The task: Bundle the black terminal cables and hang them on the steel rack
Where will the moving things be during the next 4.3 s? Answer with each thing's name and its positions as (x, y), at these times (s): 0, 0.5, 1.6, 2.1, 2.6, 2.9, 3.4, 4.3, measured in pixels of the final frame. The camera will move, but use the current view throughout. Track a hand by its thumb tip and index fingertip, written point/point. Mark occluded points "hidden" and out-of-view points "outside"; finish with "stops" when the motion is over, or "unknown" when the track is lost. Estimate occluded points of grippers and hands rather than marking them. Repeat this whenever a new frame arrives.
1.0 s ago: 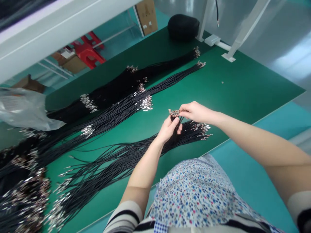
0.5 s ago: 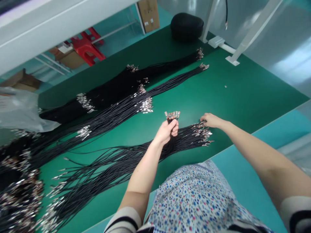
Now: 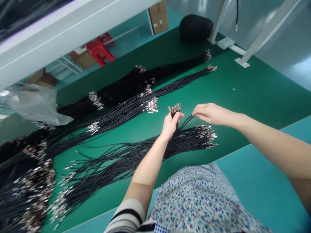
bundle of black terminal cables: (175, 120) (174, 131) (172, 130) (172, 128) (175, 133) (172, 128) stops
left hand: (179, 112)/(181, 116) (181, 126)/(181, 125) (179, 127)/(177, 130) (180, 122)/(180, 122) (185, 130)/(183, 135) (182, 124)/(177, 129) (179, 124)/(179, 130) (179, 122)/(178, 125)
right hand: (197, 114)/(193, 117) (180, 122)/(178, 123) (201, 123)/(199, 125) (194, 118)/(191, 120) (183, 127)/(177, 125) (198, 126)/(194, 127) (191, 122)/(189, 125) (211, 129)/(206, 130)

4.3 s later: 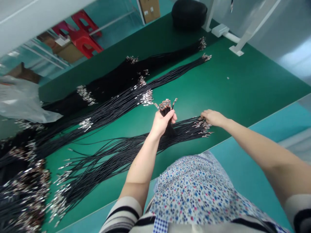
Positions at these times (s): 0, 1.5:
bundle of black terminal cables: (167, 116) (149, 145)
left hand: (175, 110)/(174, 114) (162, 136)/(162, 128)
right hand: (207, 119)/(202, 120) (161, 133)/(162, 133)

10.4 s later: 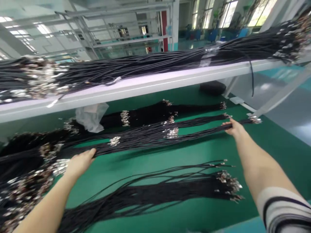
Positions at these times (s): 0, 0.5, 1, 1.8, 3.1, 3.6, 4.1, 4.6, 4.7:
bundle of black terminal cables: (163, 142) (169, 135) (172, 133) stops
bundle of black terminal cables: hidden hidden hidden hidden (220, 200) (215, 215) (201, 214) (198, 204) (199, 205)

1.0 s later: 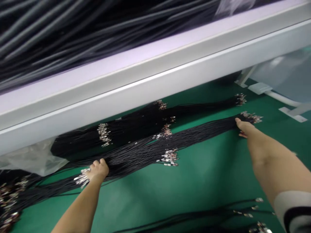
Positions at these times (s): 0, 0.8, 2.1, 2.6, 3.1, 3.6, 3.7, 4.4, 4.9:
bundle of black terminal cables: (170, 143) (164, 158) stops
left hand: (102, 165)/(103, 163) outside/(211, 221) unknown

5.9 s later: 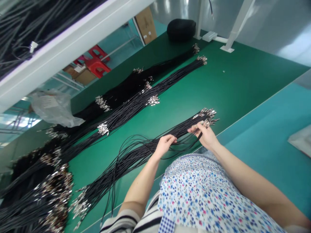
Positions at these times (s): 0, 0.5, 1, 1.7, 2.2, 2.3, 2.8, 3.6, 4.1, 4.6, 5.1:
bundle of black terminal cables: (185, 139) (194, 152) (195, 148) (183, 151) (180, 130) (180, 129) (186, 129) (184, 130) (180, 124) (191, 126) (188, 121)
left hand: (175, 137)/(176, 139) (183, 127)/(185, 126) (183, 125)/(183, 127) (197, 157)/(192, 153) (186, 125)/(184, 132) (186, 124)/(185, 132) (196, 127)/(196, 126) (193, 129)/(194, 136) (186, 121)/(186, 128) (198, 133)/(199, 122) (195, 120)/(193, 121)
right hand: (197, 124)/(199, 129) (204, 133)/(204, 135) (203, 129)/(203, 131) (183, 147)/(179, 146) (197, 122)/(198, 128) (195, 122)/(197, 127) (193, 135)/(197, 141) (190, 124)/(189, 121) (199, 117)/(200, 121) (191, 130)/(193, 133) (207, 125)/(207, 130)

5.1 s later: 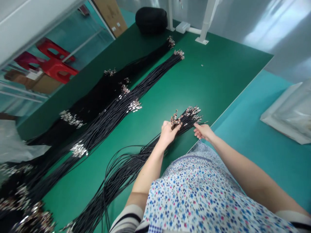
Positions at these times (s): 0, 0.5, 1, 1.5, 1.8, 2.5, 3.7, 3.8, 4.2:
bundle of black terminal cables: (173, 127) (163, 121) (162, 123) (170, 126) (171, 125) (169, 121) (169, 122) (169, 121) (173, 122)
left hand: (180, 125)/(179, 126) (169, 116)/(169, 125) (169, 120)/(169, 128) (178, 123)/(181, 124) (177, 121)/(179, 120) (177, 120)/(177, 123) (176, 121)/(178, 122) (176, 120)/(178, 123) (180, 120)/(180, 127)
right hand: (194, 124)/(195, 130) (186, 133)/(187, 134) (179, 131)/(178, 133) (176, 127)/(179, 133) (175, 127)/(177, 134) (188, 129)/(189, 134) (198, 122)/(197, 122) stops

